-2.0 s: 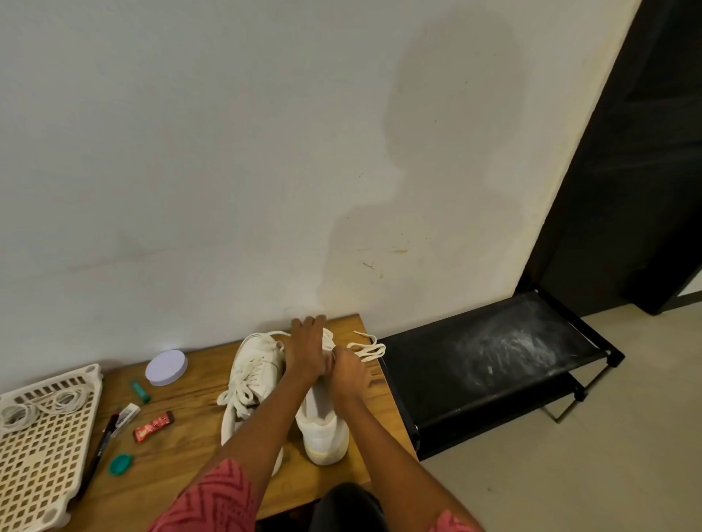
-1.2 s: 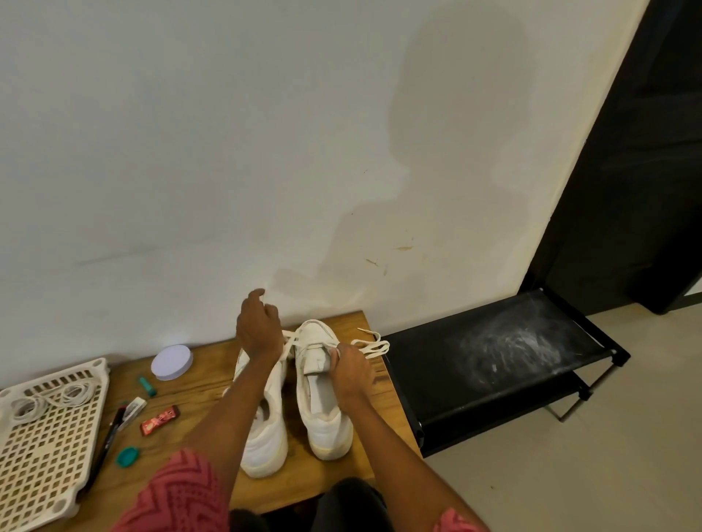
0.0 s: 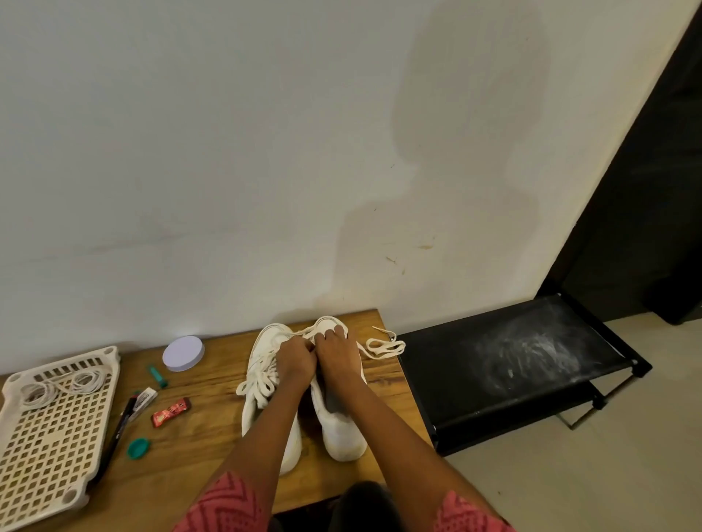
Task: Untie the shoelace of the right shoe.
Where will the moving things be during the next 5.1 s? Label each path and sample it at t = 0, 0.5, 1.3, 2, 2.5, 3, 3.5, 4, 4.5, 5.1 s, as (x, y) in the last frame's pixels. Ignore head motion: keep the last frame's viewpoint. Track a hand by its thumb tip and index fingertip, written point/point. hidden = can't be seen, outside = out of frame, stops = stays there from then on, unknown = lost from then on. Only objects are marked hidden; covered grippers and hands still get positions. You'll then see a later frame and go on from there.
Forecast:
white sneaker: (335, 404) (339, 403) (344, 396) (342, 391) (340, 401) (342, 390) (340, 403) (344, 391) stops
white shoelace: (373, 348) (375, 347) (378, 343) (346, 338) (373, 341) (357, 342) (374, 344) (349, 343) (383, 344) (348, 339)
right hand: (322, 354)/(322, 335) (321, 342)/(320, 317) (321, 343)/(320, 317) (364, 323)/(366, 310) (322, 338)/(324, 334) (380, 340)/(379, 343) (325, 337)/(326, 340) (363, 322)/(357, 313) (340, 334)/(337, 327) (362, 324)/(365, 322)

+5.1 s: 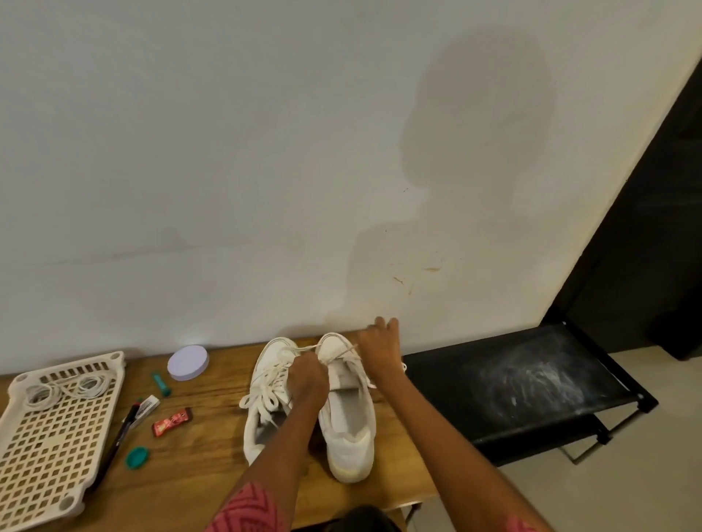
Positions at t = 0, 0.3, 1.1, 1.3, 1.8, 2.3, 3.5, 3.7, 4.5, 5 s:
white shoelace: (353, 358) (369, 363) (378, 362) (395, 368) (392, 371) (366, 362) (347, 347) (338, 338) (305, 383) (346, 360)
left hand: (319, 360)/(314, 362) (317, 362)/(314, 364) (320, 362)/(315, 363) (317, 361)/(313, 364) (323, 362)/(319, 364) (322, 361)/(321, 361) (313, 331)/(316, 318) (270, 269)/(279, 254) (283, 338)/(294, 332) (340, 354)/(341, 355)
right hand: (368, 343)/(370, 341) (387, 343)/(391, 336) (417, 334)/(419, 334) (352, 349)/(352, 339) (343, 358)/(341, 359) (369, 344)/(370, 349) (371, 366)/(371, 355) (369, 367)/(371, 353) (366, 366)/(366, 357) (364, 368)/(365, 357)

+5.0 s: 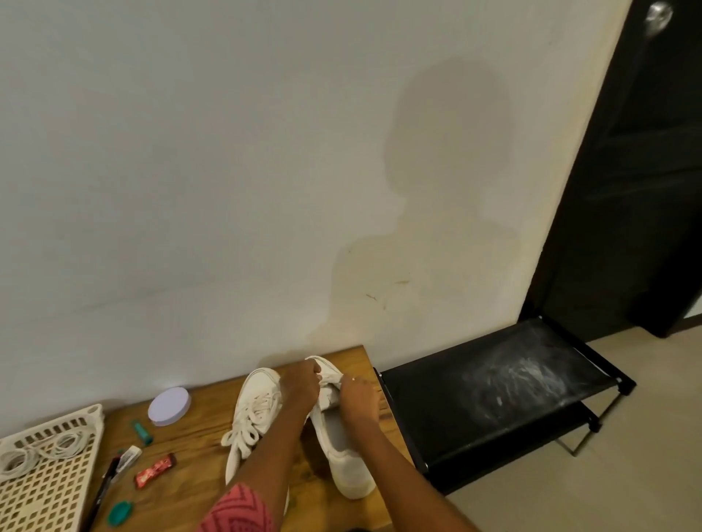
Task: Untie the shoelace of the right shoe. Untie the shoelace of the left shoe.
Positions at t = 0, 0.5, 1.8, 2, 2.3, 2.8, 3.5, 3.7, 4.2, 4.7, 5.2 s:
white shoelace: (327, 382) (288, 389) (290, 395) (291, 395) (297, 389) (308, 385) (94, 482) hidden hidden outside outside
left hand: (320, 377)/(321, 377) (317, 371)/(321, 366) (310, 376)/(312, 377) (312, 378)/(315, 380) (320, 367)/(324, 373) (295, 356)/(289, 364) (237, 301)/(246, 309) (193, 273)/(197, 280) (134, 449)/(149, 423) (128, 479)/(140, 468) outside/(138, 499)
right hand: (344, 388)/(345, 377) (338, 393)/(344, 376) (331, 397)/(337, 381) (331, 394)/(338, 380) (338, 391)/(344, 377) (341, 386)/(347, 377) (253, 360)/(246, 364) (214, 340)/(194, 343) (63, 359)/(49, 322) (148, 462)/(145, 477) (167, 531)/(187, 487)

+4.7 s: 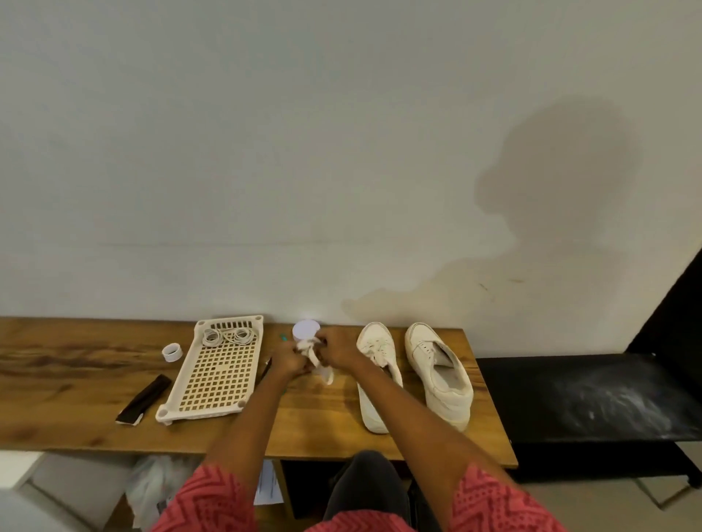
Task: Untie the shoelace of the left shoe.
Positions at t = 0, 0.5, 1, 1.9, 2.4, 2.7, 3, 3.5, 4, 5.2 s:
white shoelace: (314, 358) (309, 391) (311, 395) (334, 369) stops
white shoelace: (376, 351) (376, 351) (376, 351) (376, 354) (372, 358) (370, 357) (360, 352) (373, 354) (395, 326) (371, 333)
left hand: (302, 361)/(308, 357) (299, 408)/(289, 384) (288, 394)/(286, 373) (374, 363)/(368, 361) (366, 351)/(364, 354) (350, 353)/(351, 350) (307, 314)/(301, 322) (373, 370)/(364, 366) (372, 371)/(363, 367) (379, 356)/(369, 346)
right hand: (322, 352)/(323, 359) (311, 408)/(323, 387) (315, 392)/(318, 384) (387, 344)/(386, 343) (382, 341)/(376, 344) (387, 347)/(379, 346) (373, 341)/(376, 348) (385, 340)/(382, 343) (420, 300)/(421, 292) (375, 306)/(371, 299)

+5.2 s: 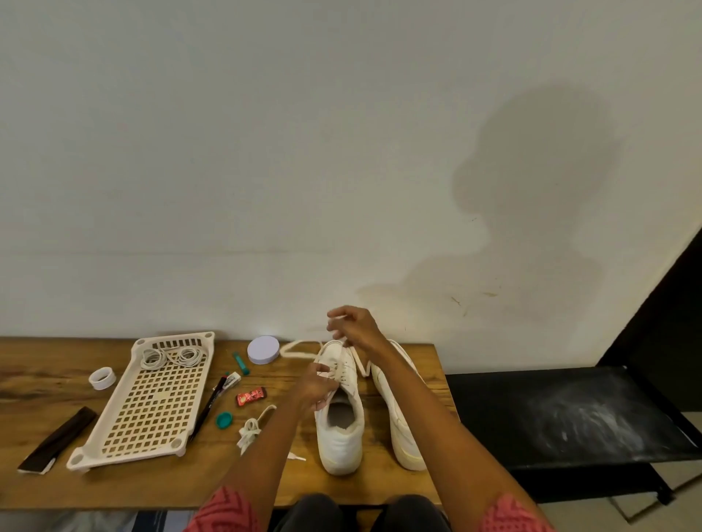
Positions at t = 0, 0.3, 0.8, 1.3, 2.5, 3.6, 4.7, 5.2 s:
white shoelace: (329, 356) (336, 372) (334, 375) (336, 374) (359, 358) (323, 363) (342, 373) (333, 373)
left hand: (339, 382)/(329, 369) (333, 386)/(330, 370) (324, 389)/(329, 377) (338, 387)/(334, 370) (346, 374)/(338, 358) (293, 329)/(291, 330) (275, 338)/(261, 331) (337, 384)/(331, 383)
right hand: (332, 328)/(329, 319) (337, 392)/(341, 372) (346, 385)/(345, 372) (341, 378)/(342, 366) (367, 323)/(371, 315) (344, 384)/(352, 370) (397, 312)/(392, 306) (336, 387)/(333, 365)

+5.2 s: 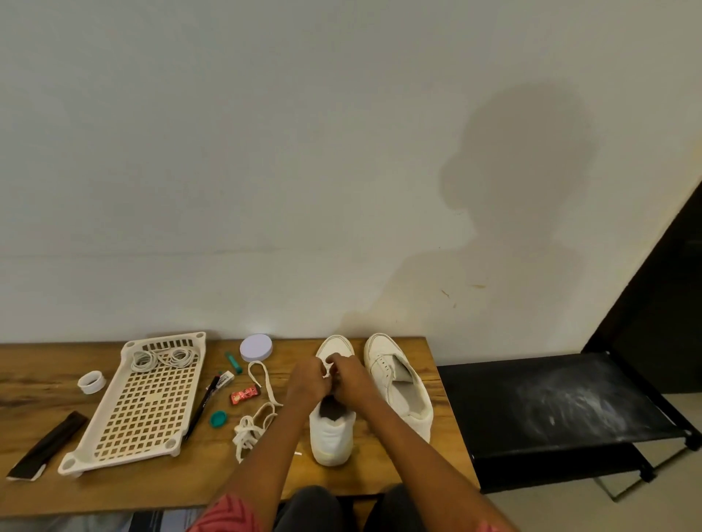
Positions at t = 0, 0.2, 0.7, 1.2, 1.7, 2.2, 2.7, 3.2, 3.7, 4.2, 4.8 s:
white shoelace: (327, 367) (328, 370) (325, 374) (340, 365) (336, 365) (334, 366) (344, 371) (330, 360) (335, 366) (363, 376) (337, 366)
left hand: (331, 378)/(325, 378) (333, 378)/(326, 375) (315, 379)/(319, 382) (318, 375)/(319, 382) (314, 377)/(318, 383) (315, 379)/(320, 385) (308, 381)/(317, 382) (313, 382)/(318, 384) (307, 381)/(313, 381) (318, 378)/(319, 385) (321, 378)/(321, 385)
right hand: (330, 381)/(327, 360) (329, 375)/(330, 356) (327, 375)/(328, 360) (356, 366)/(363, 347) (349, 356)/(347, 336) (346, 361)/(349, 343) (314, 390)/(311, 362) (325, 369)/(324, 349) (323, 386)/(312, 360) (389, 338)/(393, 325) (342, 368)/(346, 361)

